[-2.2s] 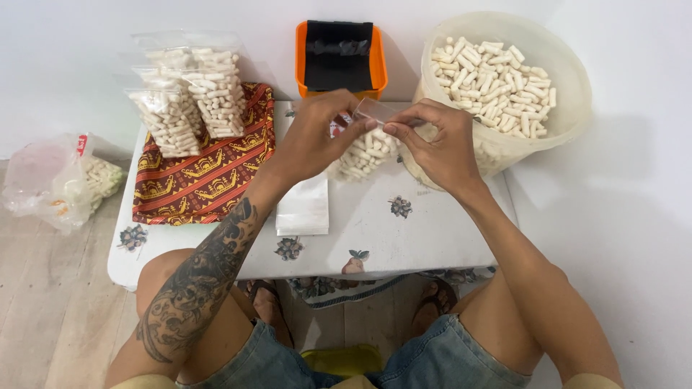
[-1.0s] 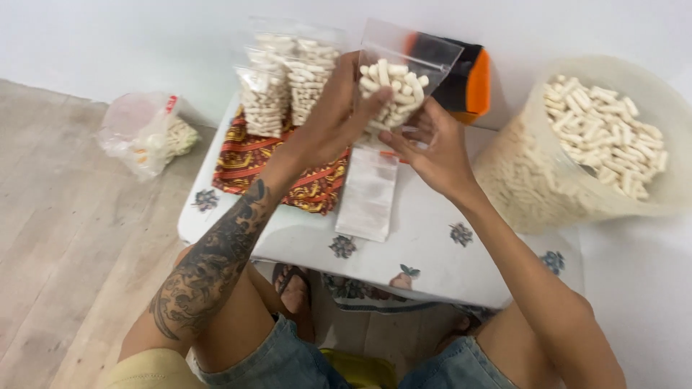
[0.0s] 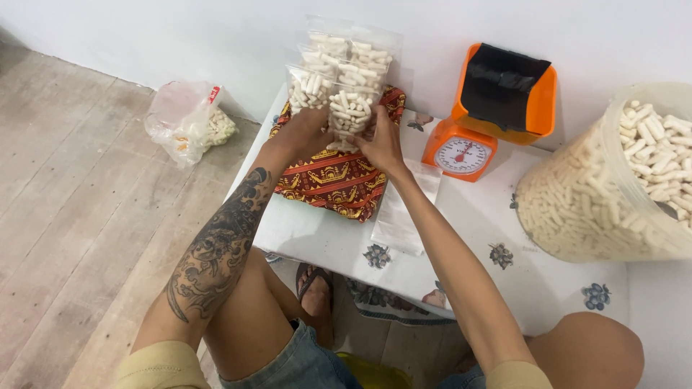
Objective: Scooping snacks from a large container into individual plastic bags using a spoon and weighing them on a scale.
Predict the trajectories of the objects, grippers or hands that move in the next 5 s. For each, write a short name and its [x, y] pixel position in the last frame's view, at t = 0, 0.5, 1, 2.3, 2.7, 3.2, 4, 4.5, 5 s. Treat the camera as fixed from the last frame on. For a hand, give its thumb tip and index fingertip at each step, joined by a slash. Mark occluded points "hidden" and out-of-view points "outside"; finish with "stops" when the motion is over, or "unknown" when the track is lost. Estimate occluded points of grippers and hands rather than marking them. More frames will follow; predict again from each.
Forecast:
clear plastic zip bag: hidden hidden hidden [419, 201] [474, 179] [498, 187] [535, 179] [532, 175] [518, 188]
left hand: [339, 133]/[335, 124] [343, 140]/[333, 116] [348, 136]/[326, 144] [427, 163]/[431, 162] [473, 165]/[475, 143] [509, 184]/[500, 171] [535, 205]/[543, 177] [533, 201]/[541, 176] [513, 211]/[507, 199]
right hand: [341, 136]/[364, 112] [344, 138]/[371, 109] [371, 142]/[386, 112] [452, 185]/[448, 173] [488, 183]/[484, 174] [501, 204]/[507, 177] [544, 183]/[533, 168] [551, 183]/[530, 166] [523, 197]/[509, 190]

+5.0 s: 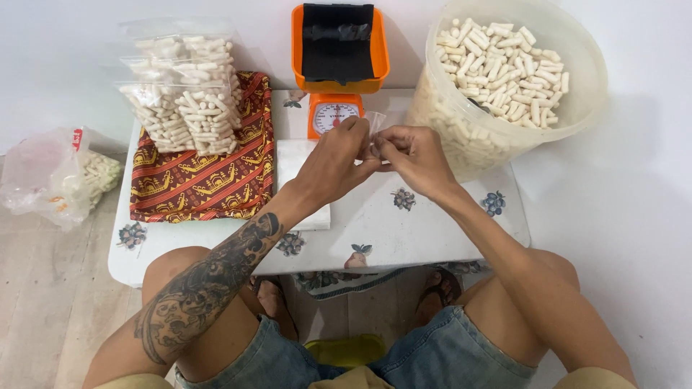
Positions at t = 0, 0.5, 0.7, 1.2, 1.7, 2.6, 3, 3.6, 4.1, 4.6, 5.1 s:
left hand: [375, 158]/[366, 149] [375, 150]/[373, 141] [373, 143]/[371, 143] [379, 154]/[359, 159] [382, 157]/[362, 164] [381, 143]/[362, 147] [384, 172]/[395, 99] [388, 170]/[394, 96] [384, 172]/[391, 97] [365, 109]/[372, 112] [357, 87]/[349, 102]
right hand: [378, 143]/[367, 140] [381, 144]/[373, 145] [372, 136]/[368, 146] [374, 151]/[368, 156] [379, 155]/[370, 159] [386, 142]/[382, 148] [394, 141]/[385, 140] [388, 141]/[373, 125] [390, 147]/[373, 111] [388, 145]/[372, 139] [405, 146]/[374, 154]

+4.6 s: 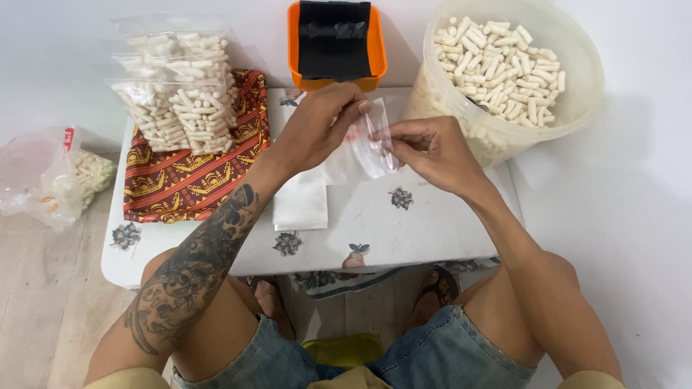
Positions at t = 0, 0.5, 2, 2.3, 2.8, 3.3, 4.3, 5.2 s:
clear plastic zip bag: [365, 140] [364, 126] [369, 144] [371, 139] [379, 151] [391, 110] [400, 109] [397, 113]
metal spoon: [478, 103] [478, 103] [478, 103] [478, 103] [478, 103] [493, 81] [519, 45] [527, 73]
left hand: [363, 108]/[371, 111] [356, 86]/[348, 101] [353, 180]/[386, 101] [333, 173]/[364, 99] [385, 205]/[396, 100] [403, 148]/[406, 66] [416, 140]/[412, 70] [407, 146]/[407, 78]
right hand: [388, 144]/[371, 139] [404, 145]/[373, 153] [400, 149]/[380, 128] [420, 147]/[399, 120] [406, 154]/[383, 128] [452, 92]/[453, 78] [533, 41]/[525, 45] [543, 49]/[526, 64]

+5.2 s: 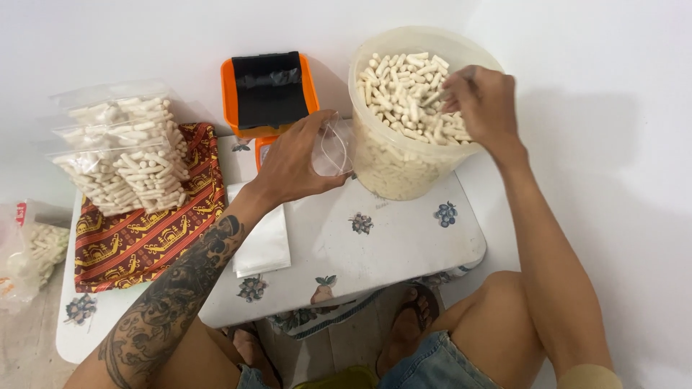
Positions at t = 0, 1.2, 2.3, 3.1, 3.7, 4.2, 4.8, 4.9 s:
metal spoon: [443, 97] [438, 95] [438, 95] [415, 103] [355, 130] [439, 80] [438, 94] [441, 94]
spoonful of white snack sticks: hidden hidden [384, 109] [358, 128] hidden hidden hidden hidden
left hand: [347, 177]/[335, 116] [346, 184]/[333, 123] [350, 179]/[332, 122] [358, 173]/[333, 118] [361, 172]/[334, 116] [357, 170]/[330, 112] stops
right hand: [451, 76]/[441, 89] [460, 72]/[449, 86] [463, 70]/[449, 86] [433, 77]/[423, 87] [364, 111]/[357, 124] [469, 51]/[455, 65] [459, 73]/[447, 83] [463, 75]/[452, 84]

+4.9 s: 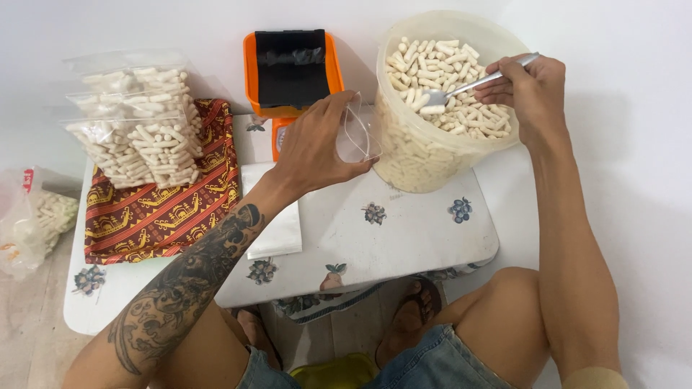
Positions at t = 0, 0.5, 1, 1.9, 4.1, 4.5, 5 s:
clear plastic zip bag: [357, 132] [358, 132] [360, 136] [360, 138] [370, 119] [398, 114] [381, 104]
metal spoon: [474, 84] [470, 86] [483, 75] [390, 113] [386, 116] [406, 104] [479, 47]
left hand: [376, 161]/[355, 97] [377, 162]/[357, 100] [380, 166]/[361, 107] [378, 165]/[360, 99] [619, 268]/outside [420, 154]/[399, 57] [405, 141]/[379, 58]
right hand: [499, 65]/[486, 74] [497, 68]/[480, 76] [512, 50]/[497, 63] [407, 85]/[398, 97] [415, 95]/[405, 119] [413, 89]/[402, 99] [530, 17]/[501, 30]

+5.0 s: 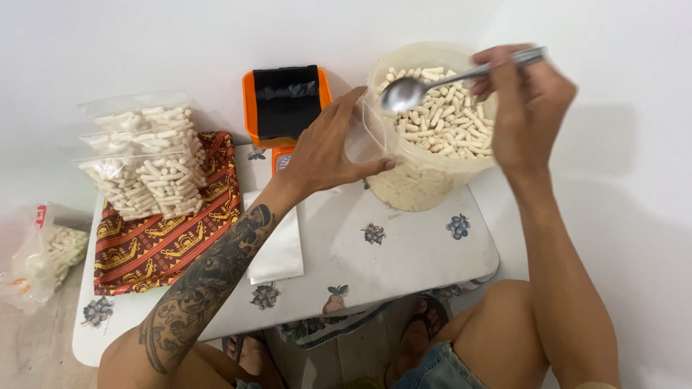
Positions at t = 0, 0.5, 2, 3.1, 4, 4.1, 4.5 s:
metal spoon: [454, 78] [440, 112] [456, 110] [458, 107] [444, 88] [463, 80] [437, 117]
left hand: [395, 164]/[366, 90] [393, 167]/[364, 92] [387, 174]/[362, 106] stops
right hand: [497, 51]/[473, 62] [453, 96]/[442, 105] [476, 84]/[465, 96] [484, 83]/[469, 97] [478, 63]/[457, 74] [497, 55]/[476, 69] [457, 95]/[444, 109]

